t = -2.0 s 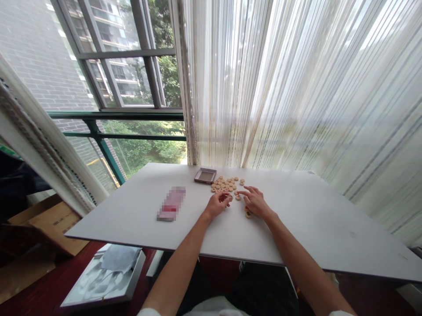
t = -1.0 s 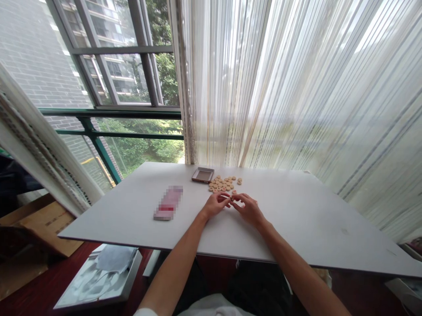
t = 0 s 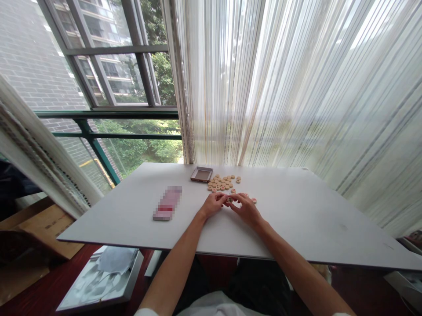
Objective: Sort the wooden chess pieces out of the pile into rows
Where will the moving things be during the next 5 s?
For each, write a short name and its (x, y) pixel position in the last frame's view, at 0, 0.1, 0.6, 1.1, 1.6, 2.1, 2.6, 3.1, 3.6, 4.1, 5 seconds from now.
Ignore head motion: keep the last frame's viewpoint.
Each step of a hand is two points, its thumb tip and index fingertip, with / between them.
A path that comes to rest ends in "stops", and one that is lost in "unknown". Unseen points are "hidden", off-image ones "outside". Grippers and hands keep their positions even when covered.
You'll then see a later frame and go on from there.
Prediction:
round wooden chess piece with black character: (229, 199) (229, 199) (231, 197) (231, 198) (229, 197) (230, 198) (229, 200) (231, 200) (248, 188) (243, 193) (240, 195)
right hand: (230, 203)/(229, 198) (231, 202)/(229, 197) (234, 199)/(230, 195) (232, 199)/(232, 197) (235, 198)/(231, 195) (232, 202)/(231, 196) (231, 206)/(228, 201) (231, 203)/(230, 199) (247, 189)/(248, 185) (244, 193)/(244, 189) (241, 196)/(241, 193)

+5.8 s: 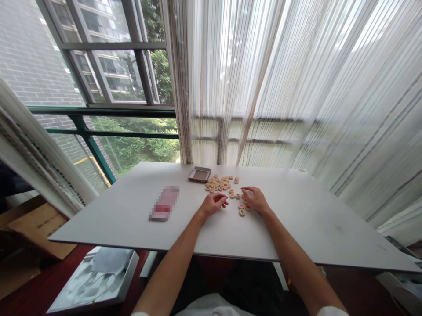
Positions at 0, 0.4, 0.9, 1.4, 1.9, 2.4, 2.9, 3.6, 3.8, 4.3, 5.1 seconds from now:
round wooden chess piece with red character: hidden hidden hidden (228, 182) (229, 182) (231, 176) (237, 178) (229, 190) (227, 189) (225, 191) (227, 192)
left hand: (227, 198)/(228, 198) (226, 196)/(226, 198) (222, 190)/(223, 191) (225, 187)/(228, 183) (225, 185)/(227, 183) (225, 184)/(226, 183) (222, 183)/(225, 181) (230, 190)/(230, 191) (227, 189)/(226, 190) (227, 190)/(224, 192) (229, 193)/(227, 193)
right hand: (244, 190)/(242, 189) (252, 185)/(249, 187) (246, 183)/(244, 184) (242, 178)/(239, 179) (232, 182)/(228, 183) (232, 176)/(231, 176) (241, 175)/(238, 175) (232, 195)/(229, 192) (234, 195)/(229, 189) (233, 195)/(230, 188) (232, 197)/(227, 190)

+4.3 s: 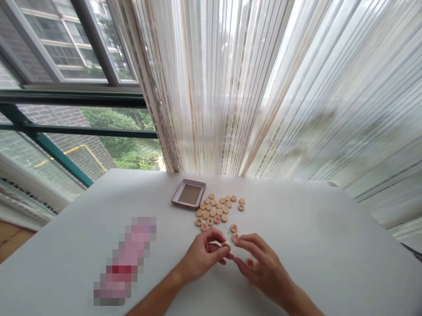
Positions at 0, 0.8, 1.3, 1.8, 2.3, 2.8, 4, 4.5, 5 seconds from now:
round wooden chess piece with red character: (226, 246) (228, 251) (230, 255) (232, 250) (231, 248) (234, 255) (231, 249) (227, 253) (225, 251)
left hand: (228, 248)/(223, 242) (232, 255)/(227, 247) (228, 246)/(230, 250) (231, 253)/(230, 248) (231, 256)/(231, 246) (236, 264)/(235, 252) (231, 254)/(231, 245) (231, 255)/(226, 251) (225, 243)/(226, 244)
right hand: (239, 257)/(234, 245) (236, 260)/(228, 249) (236, 261)/(228, 247) (239, 259)/(228, 244) (239, 255)/(231, 245) (236, 257)/(236, 256) (236, 256)/(232, 249) (232, 262)/(228, 256) (236, 256)/(231, 252)

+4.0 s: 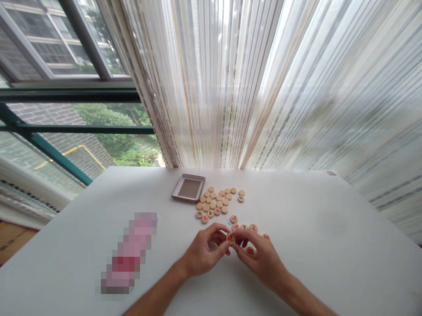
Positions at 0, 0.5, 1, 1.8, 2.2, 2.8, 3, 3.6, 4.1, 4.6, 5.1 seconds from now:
round wooden chess piece with red character: (231, 239) (228, 243) (226, 241) (230, 236) (224, 262) (220, 277) (218, 277) (219, 275) stops
left hand: (231, 244)/(231, 235) (231, 245)/(226, 242) (225, 233)/(227, 234) (230, 244)/(227, 233) (225, 273)/(225, 256) (221, 287)/(224, 277) (221, 287)/(224, 274) (220, 281)/(220, 267) (218, 275)/(218, 265) (221, 276)/(217, 269) (218, 274)/(216, 270)
right hand: (236, 245)/(232, 239) (233, 251)/(228, 246) (236, 246)/(231, 242) (233, 241)/(228, 232) (228, 271)/(223, 255) (222, 281)/(222, 275) (223, 279)/(221, 276) (225, 279)/(219, 257) (223, 282)/(216, 262) (220, 286)/(213, 265) (220, 286)/(212, 266)

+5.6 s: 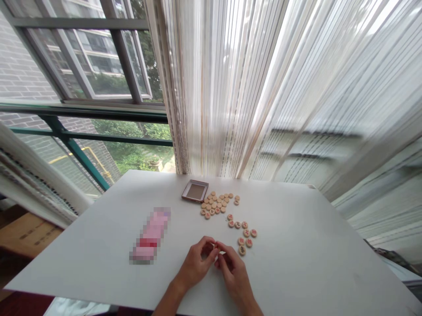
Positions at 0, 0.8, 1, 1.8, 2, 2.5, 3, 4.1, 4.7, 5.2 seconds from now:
round wooden chess piece with red character: (217, 248) (227, 248) (230, 244) (233, 248) (234, 247) (233, 248) stops
left hand: (218, 249)/(218, 246) (232, 248)/(230, 247) (236, 243)/(233, 244) (235, 255)/(235, 245) (235, 255)/(235, 245) (235, 255)/(234, 246) (235, 256)/(234, 246) (227, 238)/(229, 237) (222, 225)/(224, 223) (234, 227)/(235, 224)
right hand: (221, 256)/(216, 244) (271, 252)/(268, 245) (269, 251)/(267, 245) (268, 249)/(265, 244) (267, 249)/(265, 244) (268, 249)/(265, 244) (268, 249)/(265, 244) (268, 246)/(265, 241) (264, 214)/(260, 211) (258, 204)/(256, 202)

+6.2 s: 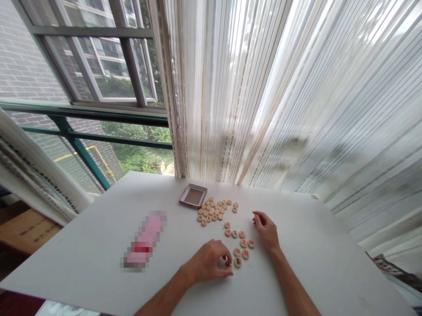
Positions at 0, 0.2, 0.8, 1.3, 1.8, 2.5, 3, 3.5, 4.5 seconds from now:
round wooden chess piece with red character: (228, 263) (228, 273) (229, 276) (229, 273) stops
round wooden chess piece with black character: (235, 210) (235, 210) (235, 210) (235, 210) (235, 210) (235, 210) (235, 210) (231, 212) (220, 218)
left hand: (232, 277)/(230, 266) (234, 285)/(230, 273) (230, 286)/(230, 278) (231, 285)/(230, 275) (231, 283)/(230, 274) (224, 220)/(225, 215) (233, 206)/(236, 202) (236, 206)/(238, 205) (218, 217)/(222, 213)

